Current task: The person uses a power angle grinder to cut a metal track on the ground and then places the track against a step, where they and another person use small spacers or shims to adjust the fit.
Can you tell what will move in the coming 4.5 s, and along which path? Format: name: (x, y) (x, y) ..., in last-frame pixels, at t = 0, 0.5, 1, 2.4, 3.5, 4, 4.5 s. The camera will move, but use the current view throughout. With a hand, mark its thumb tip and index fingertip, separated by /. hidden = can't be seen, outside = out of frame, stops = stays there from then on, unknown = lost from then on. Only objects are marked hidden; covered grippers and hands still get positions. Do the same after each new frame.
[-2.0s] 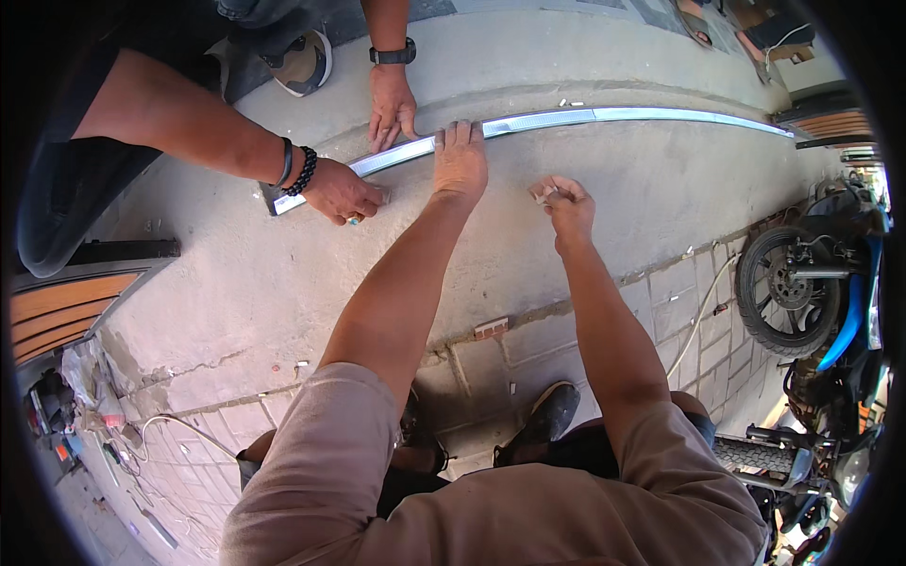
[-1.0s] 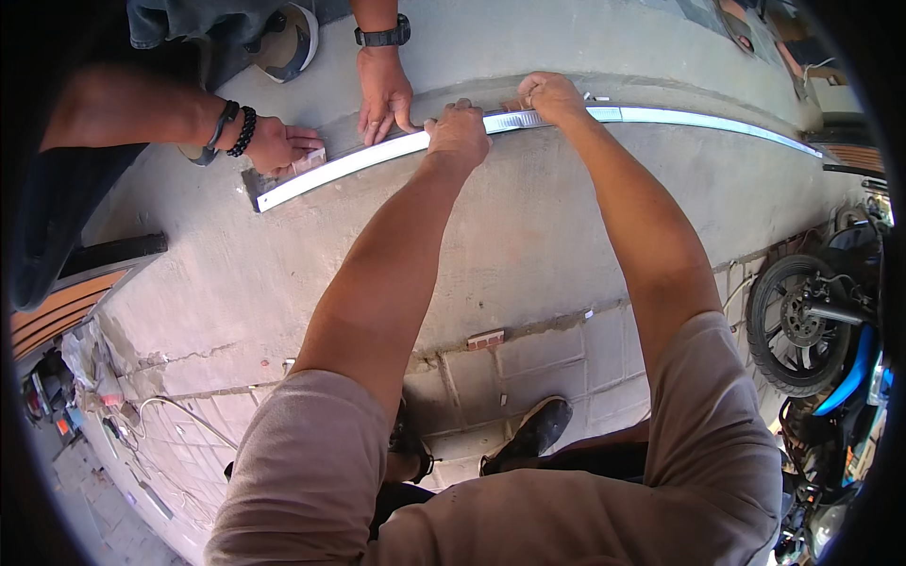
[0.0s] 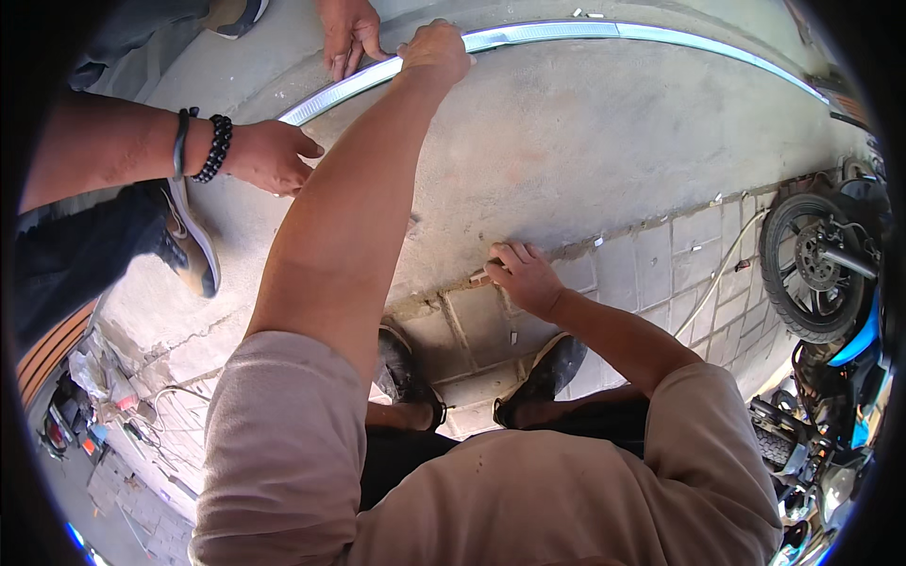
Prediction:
long metal track: (580, 30) (613, 35) (603, 36) (573, 27) stops
ribbed reddish tile piece: (484, 275) (530, 10) (504, 28) hidden hidden hidden hidden
left hand: (468, 56)/(458, 40) (466, 63)/(457, 45) (465, 66)/(457, 41) (448, 219)/(441, 193) (370, 264)/(363, 261) (412, 150)/(412, 139) (440, 320)/(409, 313)
right hand: (498, 280)/(494, 268) (555, 6)/outside (518, 19)/(505, 21) (582, 166)/(607, 155) (411, 252)/(402, 244) (494, 175)/(492, 154) (538, 283)/(537, 276)

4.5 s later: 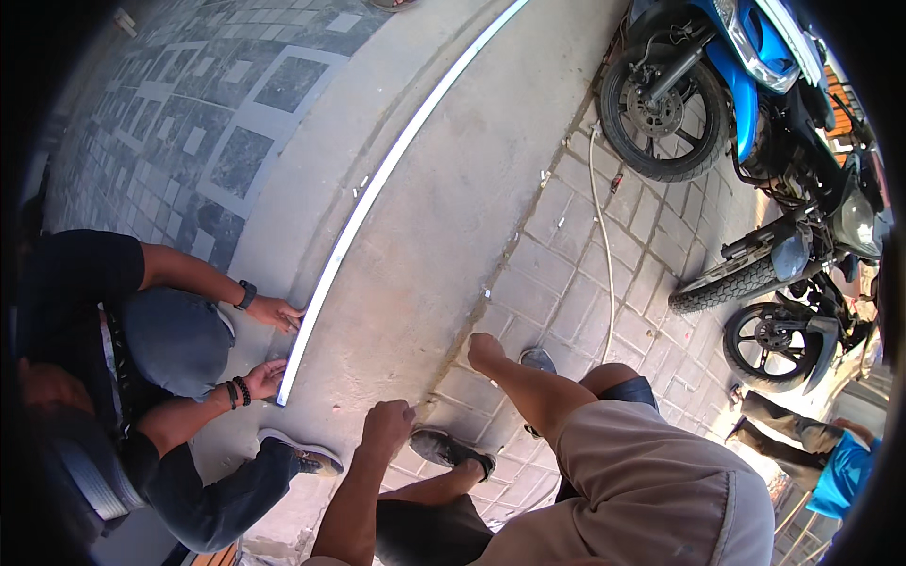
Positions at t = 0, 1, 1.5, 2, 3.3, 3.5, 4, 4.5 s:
left hand: (416, 410)/(403, 416) outside outside outside outside outside outside outside
right hand: (474, 347)/(473, 342) (656, 448)/(644, 443) outside outside outside outside outside outside

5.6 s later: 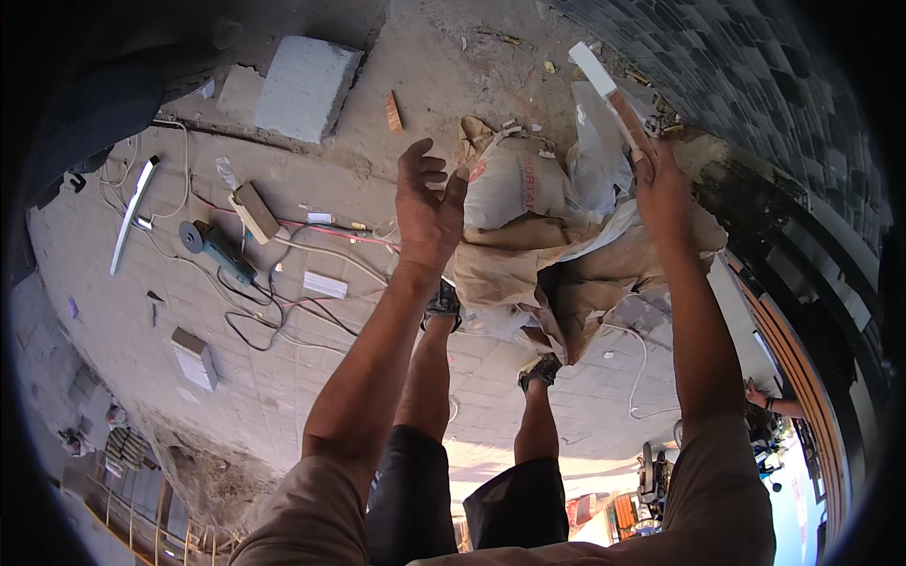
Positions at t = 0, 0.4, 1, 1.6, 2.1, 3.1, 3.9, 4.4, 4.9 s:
brown tile strip: (630, 120) (495, 102) (436, 83) (436, 83) (436, 83) (436, 83) (436, 83) (436, 83) (427, 79)
white tile piece: (592, 68) (592, 68) (503, 72) (443, 56) (475, 79) (455, 126) (455, 126) (453, 126) (440, 87)
left hand: (459, 172)/(428, 151) (548, 361)/(547, 352) (538, 332)/(539, 326) (540, 328)/(539, 320) (544, 325)/(546, 321) (547, 327)/(547, 322) (537, 337)/(537, 333) (534, 327)/(535, 327) (530, 319)/(532, 317)
right hand: (640, 155)/(648, 143) (522, 105)/(531, 108) (492, 91)/(515, 88) (456, 57)/(461, 68) (479, 79)/(490, 88) (477, 96)/(484, 91) (664, 391)/(686, 381) (467, 126)/(478, 107) (432, 91)/(447, 70)

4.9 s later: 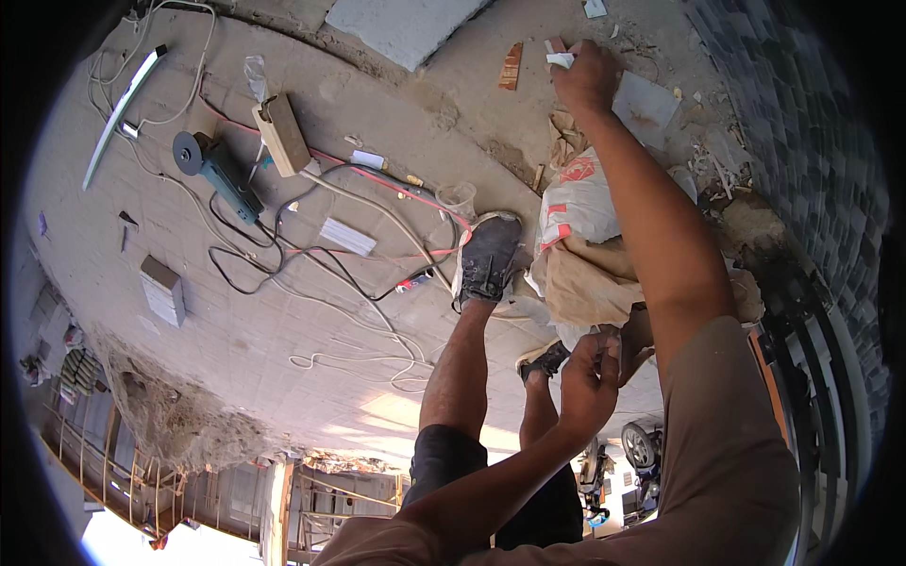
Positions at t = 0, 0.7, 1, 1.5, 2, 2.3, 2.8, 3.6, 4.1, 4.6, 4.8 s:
brown tile strip: (556, 47) (579, 84) (594, 386) (570, 564) (614, 546) (540, 525) (564, 536) (625, 531) (627, 505) (684, 471) (707, 457)
white tile piece: (561, 59) (585, 70) (605, 354) (555, 548) outside outside (533, 551) (624, 523) (673, 485) (692, 464) (701, 445)
left hand: (617, 349)/(615, 345) (607, 335)/(605, 325) (554, 347)/(570, 313) (561, 555)/(579, 537) outside outside (546, 556)/(548, 550) (628, 528)/(628, 522) (677, 489)/(679, 484) (703, 460)/(701, 460) (713, 440)/(711, 440)
right hand: (552, 60)/(576, 46) (574, 77)/(583, 52) (594, 356)/(595, 315) (572, 554)/(571, 545) (611, 542)/(620, 533) (545, 521)/(538, 518) (559, 534)/(568, 525) (626, 528)/(625, 526) (627, 504)/(627, 500) (682, 470)/(683, 467) (705, 456)/(705, 454)

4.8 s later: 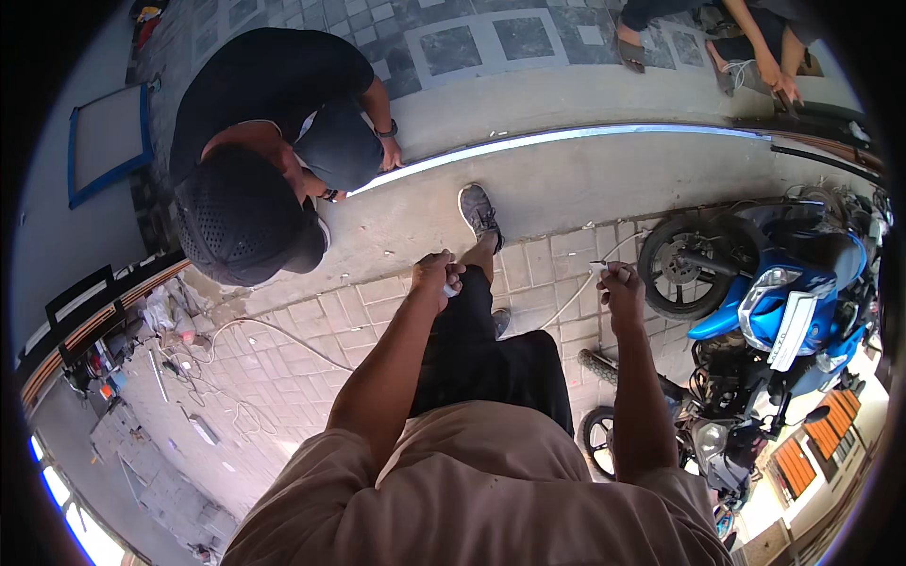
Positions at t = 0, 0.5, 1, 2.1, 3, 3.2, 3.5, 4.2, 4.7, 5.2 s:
long metal track: (559, 136) (559, 136) (500, 151) (501, 150) (502, 147) (503, 147) (501, 148) (513, 144) (500, 149) (501, 149)
brown tile strip: (600, 269) (486, 147) (459, 148) (458, 152) (463, 154) (466, 152) (461, 151) hidden hidden hidden
left hand: (446, 247)/(453, 254) (457, 171)/(447, 164) (454, 166)/(445, 154) (453, 166)/(447, 154) stops
right hand: (603, 273)/(605, 268) (494, 148)/(491, 144) (467, 151)/(461, 143) (467, 154)/(459, 149) (467, 152)/(466, 150) (470, 152)/(468, 148) (470, 154)/(464, 145) (485, 146)/(477, 136) (505, 172)/(499, 171) (520, 169)/(520, 169)

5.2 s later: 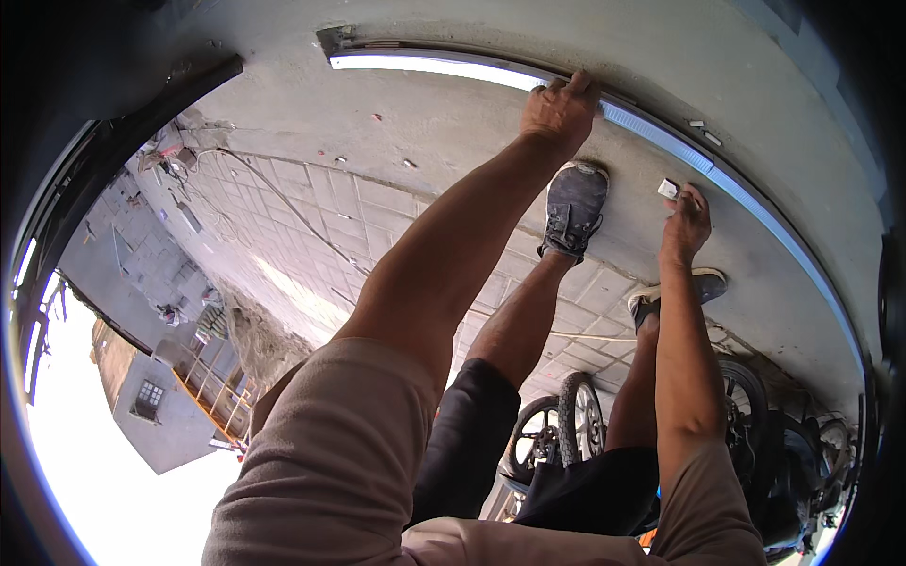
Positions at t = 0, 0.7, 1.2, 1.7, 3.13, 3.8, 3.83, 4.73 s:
long metal track: (687, 153) (677, 143) (707, 167) (707, 167) (733, 193) stops
white tile piece: hidden hidden (648, 261) (758, 273) (829, 275) hidden hidden hidden
left hand: (596, 108)/(592, 96) (592, 104)/(589, 73) (664, 250)/(679, 229) (758, 268)/(766, 258) (799, 265)/(810, 254) stops
right hand: (685, 193)/(683, 187) (650, 183)/(676, 179) (721, 254)/(708, 254) (776, 287)/(771, 277) (832, 283)/(836, 274) (842, 299)/(845, 292) (843, 298)/(846, 292) (832, 290)/(832, 281)

